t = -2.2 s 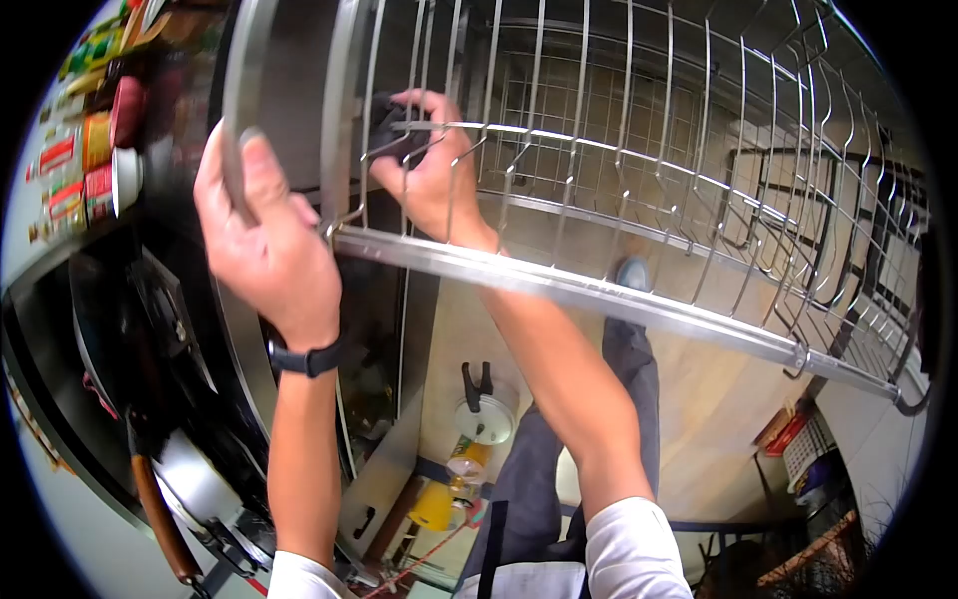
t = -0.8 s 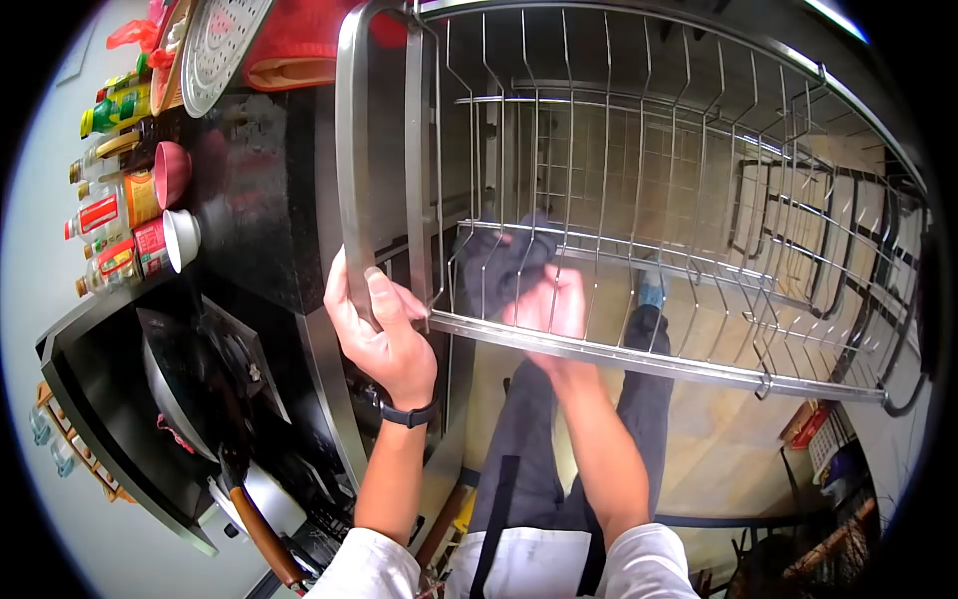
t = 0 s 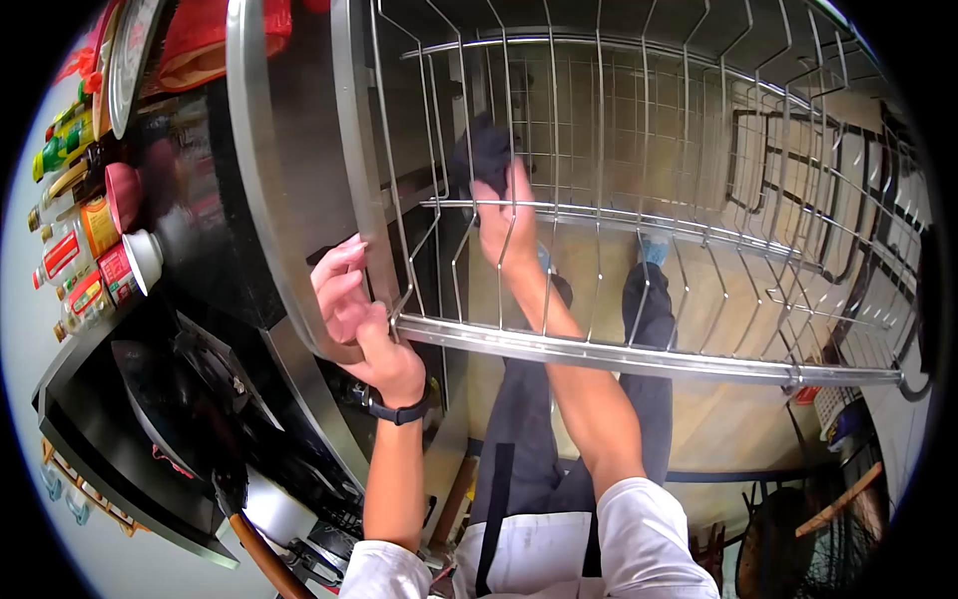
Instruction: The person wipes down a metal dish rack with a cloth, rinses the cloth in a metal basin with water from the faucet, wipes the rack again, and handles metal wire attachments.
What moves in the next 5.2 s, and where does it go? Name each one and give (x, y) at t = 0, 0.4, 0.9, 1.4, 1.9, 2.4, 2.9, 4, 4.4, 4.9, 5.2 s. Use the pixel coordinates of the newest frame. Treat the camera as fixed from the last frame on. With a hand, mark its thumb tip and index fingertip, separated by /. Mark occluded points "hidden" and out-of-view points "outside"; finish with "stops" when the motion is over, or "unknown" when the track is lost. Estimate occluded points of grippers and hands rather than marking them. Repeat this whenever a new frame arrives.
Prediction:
dark gray cloth: (482, 153) (439, 82) (504, 72) (486, 183) (484, 115) (550, 242) (842, 507) hidden hidden outside (262, 446)
left hand: (381, 308)/(351, 272) (385, 298)/(358, 274) (387, 296)/(360, 277) (385, 297)/(361, 276) (379, 299)/(360, 279) (367, 311)/(351, 291) (263, 314)/(233, 279) (219, 275)/(246, 298) (242, 259)/(255, 271) (254, 263)/(277, 271) (195, 328)/(254, 282)
right hand: (477, 177)/(483, 146) (424, 112)/(432, 75) (514, 45)/(502, 61) (493, 179)/(497, 182) (479, 130)/(486, 123) (559, 266)/(557, 255) (841, 529)/(858, 502) unknown

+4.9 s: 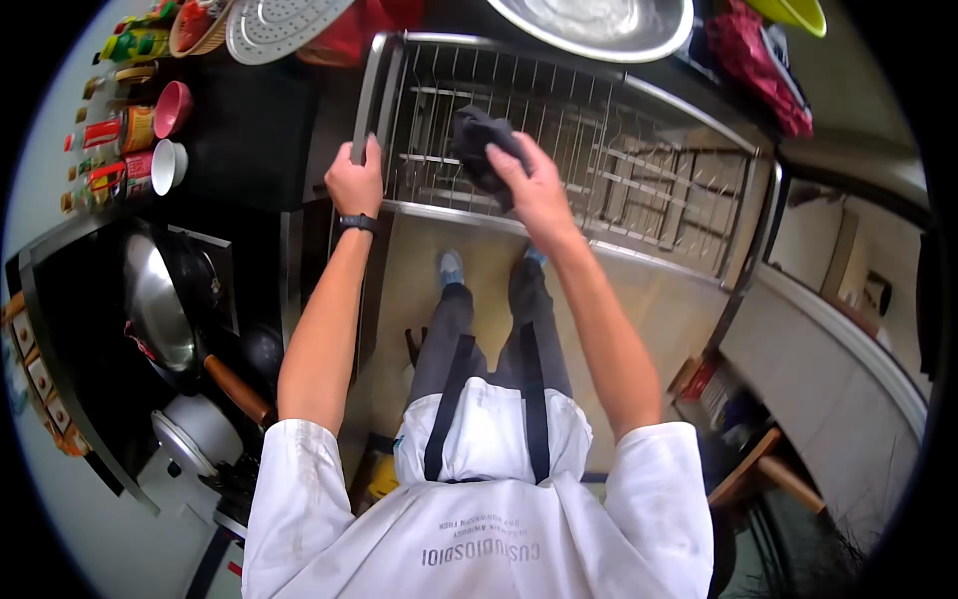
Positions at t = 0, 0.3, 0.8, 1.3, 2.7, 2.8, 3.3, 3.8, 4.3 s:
dark gray cloth: (485, 150) (370, 176) (360, 216) (468, 239) (491, 200) (501, 203) (428, 157) (444, 103) (434, 135)
left hand: (373, 135)/(363, 148) (322, 155)/(357, 147) (327, 171)/(340, 169) (315, 226)/(336, 234) (375, 208)/(374, 198) (378, 206)/(378, 198) stops
right hand: (492, 148)/(485, 137) (372, 213)/(375, 177) (376, 247)/(362, 236) (492, 266)/(475, 249) (491, 218)/(493, 205) (508, 220)/(507, 211) (431, 144)/(436, 137) (441, 97)/(445, 91) (427, 140)/(427, 132)

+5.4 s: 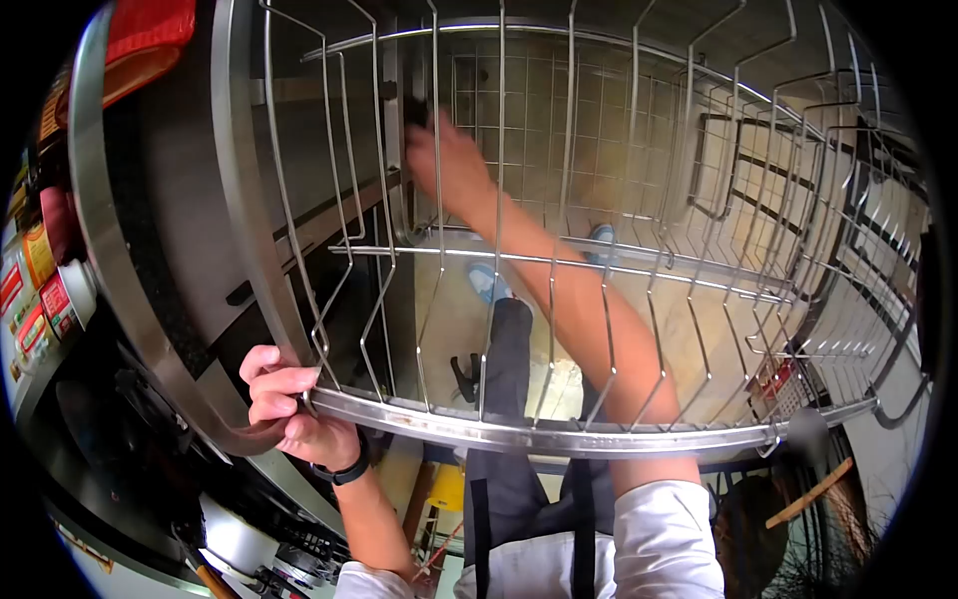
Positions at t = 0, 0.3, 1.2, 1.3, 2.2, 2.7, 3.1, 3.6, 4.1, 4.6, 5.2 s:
dark gray cloth: (418, 118) (424, 200) (733, 86) (770, 117) (567, 265) (780, 300) (723, 292) (790, 320) (817, 299) (910, 365) (883, 395)
left hand: (300, 441)/(291, 399) (300, 439)/(290, 402) (302, 436)/(298, 395) (293, 433)/(294, 395) (292, 436)/(300, 393) (297, 479)/(322, 410) (279, 455)/(300, 376) (276, 444)/(298, 384) (256, 389)/(274, 353) (265, 437)/(286, 383) (261, 434)/(280, 383)
right hand: (418, 164)/(418, 161) (460, 205)/(440, 194) (759, 95)/(762, 75) (792, 134)/(795, 119) (595, 288)/(597, 272) (789, 318)/(793, 305) (712, 313)/(729, 292) (794, 349)/(803, 333) (839, 303)/(832, 294) unknown

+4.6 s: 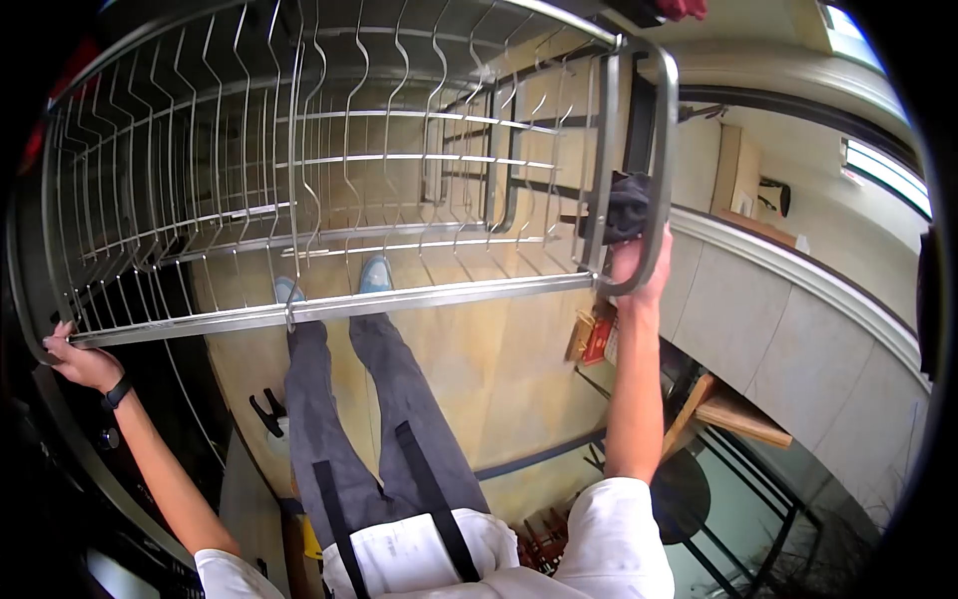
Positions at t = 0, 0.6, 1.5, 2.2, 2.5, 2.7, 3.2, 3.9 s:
dark gray cloth: (621, 208) (596, 257) (517, 171) (487, 158) (492, 110) (518, 152) (419, 147) (259, 66)
left hand: (51, 347)/(63, 325) (50, 347)/(61, 326) (51, 338)/(65, 320) (59, 326)/(70, 308) (61, 322)/(73, 306) (57, 320)/(74, 303) (54, 317)/(71, 305) (49, 323)/(64, 312)
right hand: (667, 219)/(648, 192) (615, 271)/(606, 256) (505, 183)/(516, 173) (496, 147)/(501, 142) (501, 102)/(502, 98) (522, 159)/(529, 148) (431, 162)/(448, 135) (249, 94)/(248, 70)

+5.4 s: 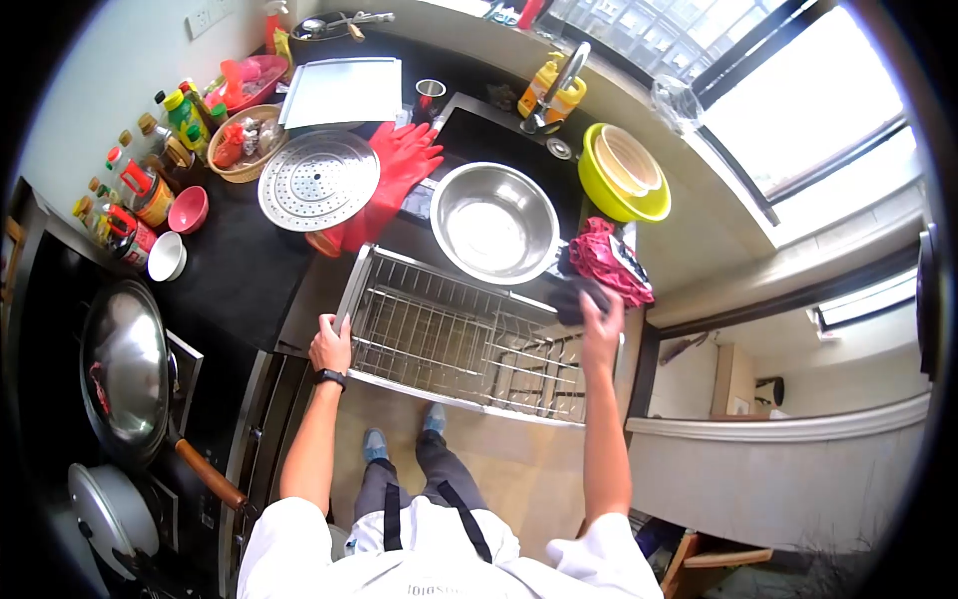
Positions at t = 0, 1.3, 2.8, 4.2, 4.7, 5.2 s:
dark gray cloth: (576, 299) (303, 361) (480, 430) (537, 354) (532, 327) (460, 328)
left hand: (346, 317)/(332, 319) (287, 343)/(301, 338) (456, 403)/(463, 407) (421, 416)/(424, 388) (425, 412)/(425, 386) (427, 411)/(427, 385)
right hand: (585, 295)/(594, 286) (305, 373)/(293, 359) (480, 431)/(482, 421) (550, 346)/(545, 343) (539, 318)/(536, 316) (459, 321)/(462, 316)

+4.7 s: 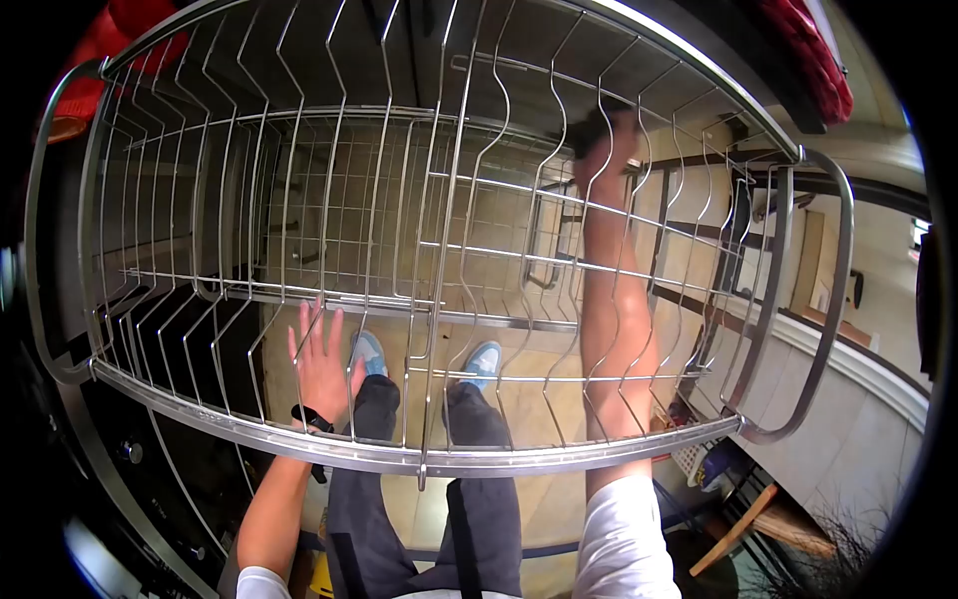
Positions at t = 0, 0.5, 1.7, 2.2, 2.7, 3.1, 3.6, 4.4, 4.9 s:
dark gray cloth: (596, 130) (399, 152) (248, 550) (151, 564) outside hidden hidden hidden hidden
left hand: (356, 364)/(338, 311) (359, 362)/(339, 309) (218, 518)/(235, 490) (107, 529)/(116, 519) (118, 587)/(122, 573) unknown
right hand: (612, 108)/(603, 104) (390, 134)/(403, 122) (235, 568)/(229, 518) unknown

